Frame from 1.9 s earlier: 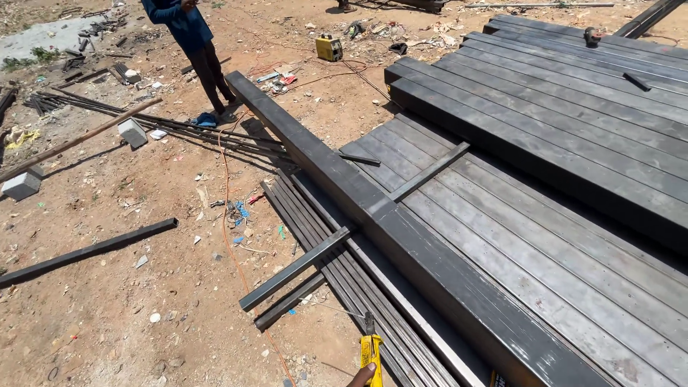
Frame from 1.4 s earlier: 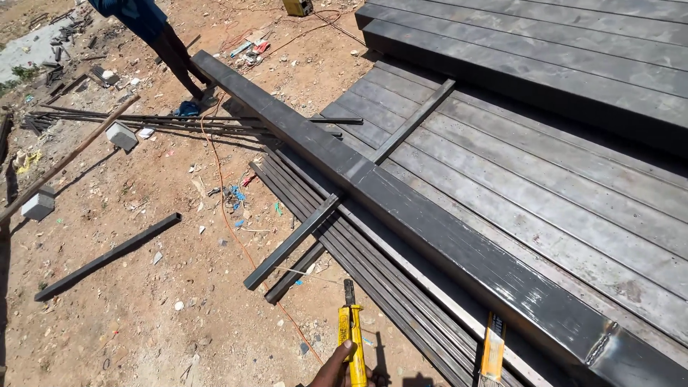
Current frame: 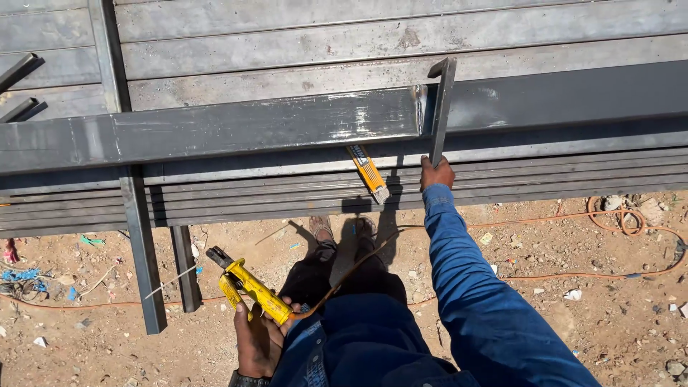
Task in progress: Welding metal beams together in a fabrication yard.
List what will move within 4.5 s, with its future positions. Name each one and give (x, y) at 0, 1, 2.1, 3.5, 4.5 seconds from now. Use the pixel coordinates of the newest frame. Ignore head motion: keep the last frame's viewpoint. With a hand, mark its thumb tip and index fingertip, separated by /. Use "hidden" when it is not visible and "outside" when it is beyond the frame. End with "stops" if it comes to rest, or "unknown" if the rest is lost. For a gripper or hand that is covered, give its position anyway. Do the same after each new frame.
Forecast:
yellow electrode holder with welding rod: (247, 283) (237, 273) (246, 267) (248, 260) (254, 253)
L-shaped steel chipping bar: (442, 111) (473, 111) (454, 139) (460, 157) (448, 171)
left hand: (238, 301)/(275, 293) (224, 292)/(260, 287) (231, 284)/(266, 280) (234, 274)/(268, 272) (241, 265)/(272, 266)
right hand: (425, 155)/(430, 162) (438, 155)/(436, 166) (430, 178)/(430, 190) (431, 191)/(433, 198) (427, 203)/(426, 214)

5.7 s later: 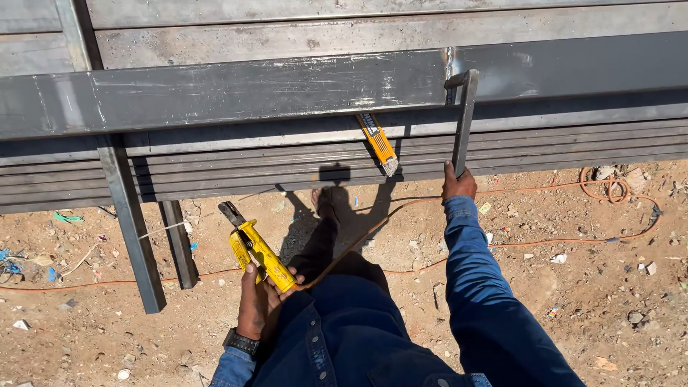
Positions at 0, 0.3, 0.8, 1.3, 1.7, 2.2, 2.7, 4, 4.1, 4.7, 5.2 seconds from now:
yellow electrode holder with welding rod: (258, 246) (260, 249) (262, 265) (270, 271) (278, 272) (288, 244) (324, 222) (326, 229) (336, 223) (431, 174) (487, 178)
L-shaped steel chipping bar: (466, 123) (471, 89) (478, 122) (445, 103) (475, 98) (461, 104) (449, 88) (505, 103) (521, 87) stops
left hand: (247, 266)/(276, 261) (248, 262)/(277, 257) (251, 282)/(282, 275) (259, 292)/(292, 280) (266, 288)/(299, 278) (284, 274)/(310, 260) (320, 255)/(345, 247) (325, 248)/(337, 248) (338, 247)/(341, 251) (431, 201)/(421, 192) (443, 190)/(447, 193)
right hand: (448, 161)/(454, 171) (453, 119)/(458, 135) (449, 164)/(447, 173) (436, 142)/(436, 149) (440, 138)/(440, 149) (437, 138)/(431, 152) (430, 123)/(428, 143) (464, 137)/(470, 142) (478, 131)/(485, 135) (446, 206)/(429, 191) (468, 191)/(478, 176)

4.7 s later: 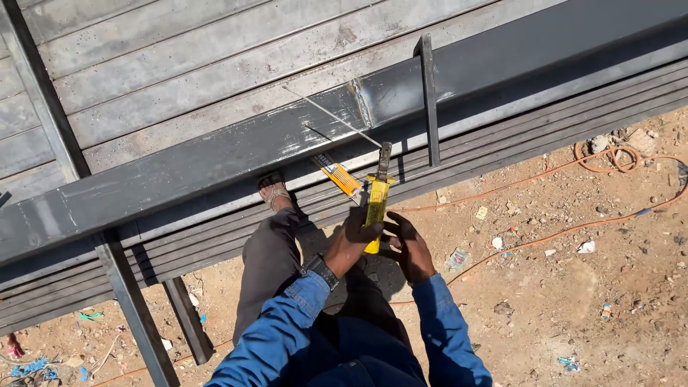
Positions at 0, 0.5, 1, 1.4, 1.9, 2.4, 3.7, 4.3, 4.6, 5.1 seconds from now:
yellow electrode holder with welding rod: (378, 198) (435, 188) (426, 177) (419, 171) stops
left hand: (380, 223)/(379, 216) (401, 209)/(411, 210) (405, 228)/(411, 200) (400, 212)/(409, 188) (399, 204)/(403, 187) stops
right hand: (404, 223)/(390, 212) (413, 206)/(423, 189) (393, 195)/(417, 176) (380, 192)/(412, 170) (387, 188)/(414, 170) (378, 190)/(407, 171) stops

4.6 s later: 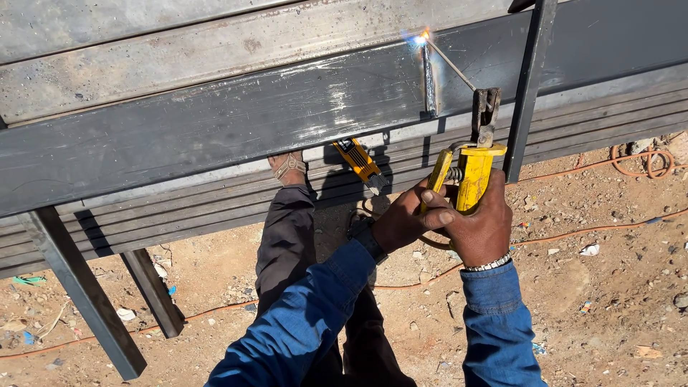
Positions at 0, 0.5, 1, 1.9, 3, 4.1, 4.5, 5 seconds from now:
left hand: (445, 217)/(447, 185) (446, 217)/(448, 186) (445, 218)/(448, 184) (446, 217)/(449, 189) (445, 217)/(448, 190) (445, 216)/(444, 196) stops

